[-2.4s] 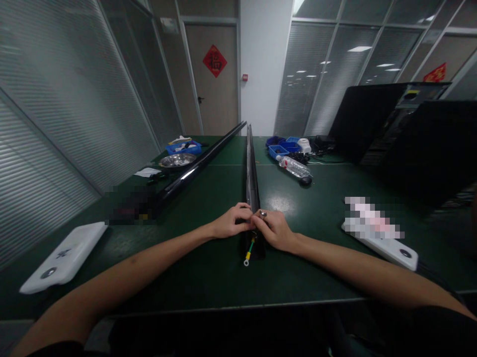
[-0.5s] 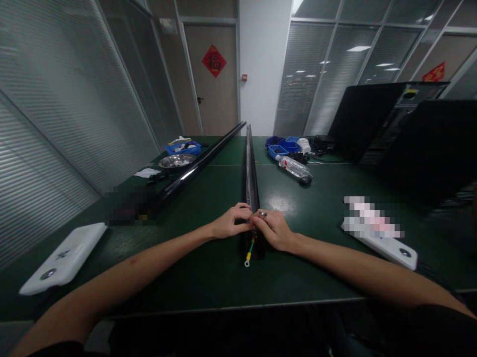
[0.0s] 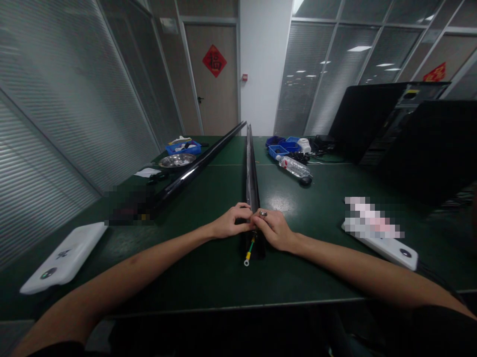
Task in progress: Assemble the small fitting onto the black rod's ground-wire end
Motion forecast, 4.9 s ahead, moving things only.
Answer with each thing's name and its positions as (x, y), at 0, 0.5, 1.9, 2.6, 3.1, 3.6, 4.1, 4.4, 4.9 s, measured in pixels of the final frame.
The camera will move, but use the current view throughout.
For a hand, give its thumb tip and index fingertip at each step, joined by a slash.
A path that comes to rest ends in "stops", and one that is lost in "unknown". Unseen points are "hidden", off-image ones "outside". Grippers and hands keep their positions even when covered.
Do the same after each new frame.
right hand: (247, 223)/(246, 232) (246, 223)/(245, 231) (246, 224)/(246, 232) (246, 225)/(246, 233) (246, 224)/(245, 233) (245, 226)/(244, 234) (253, 213)/(247, 214) (257, 211)/(252, 214) (256, 210)/(250, 212)

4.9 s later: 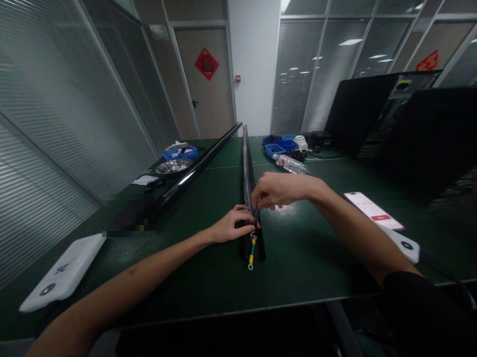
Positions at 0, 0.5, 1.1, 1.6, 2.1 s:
right hand: (252, 212)/(247, 214) (249, 216)/(247, 218) (245, 214)/(236, 211) (245, 212)/(231, 209) (249, 211)/(240, 213)

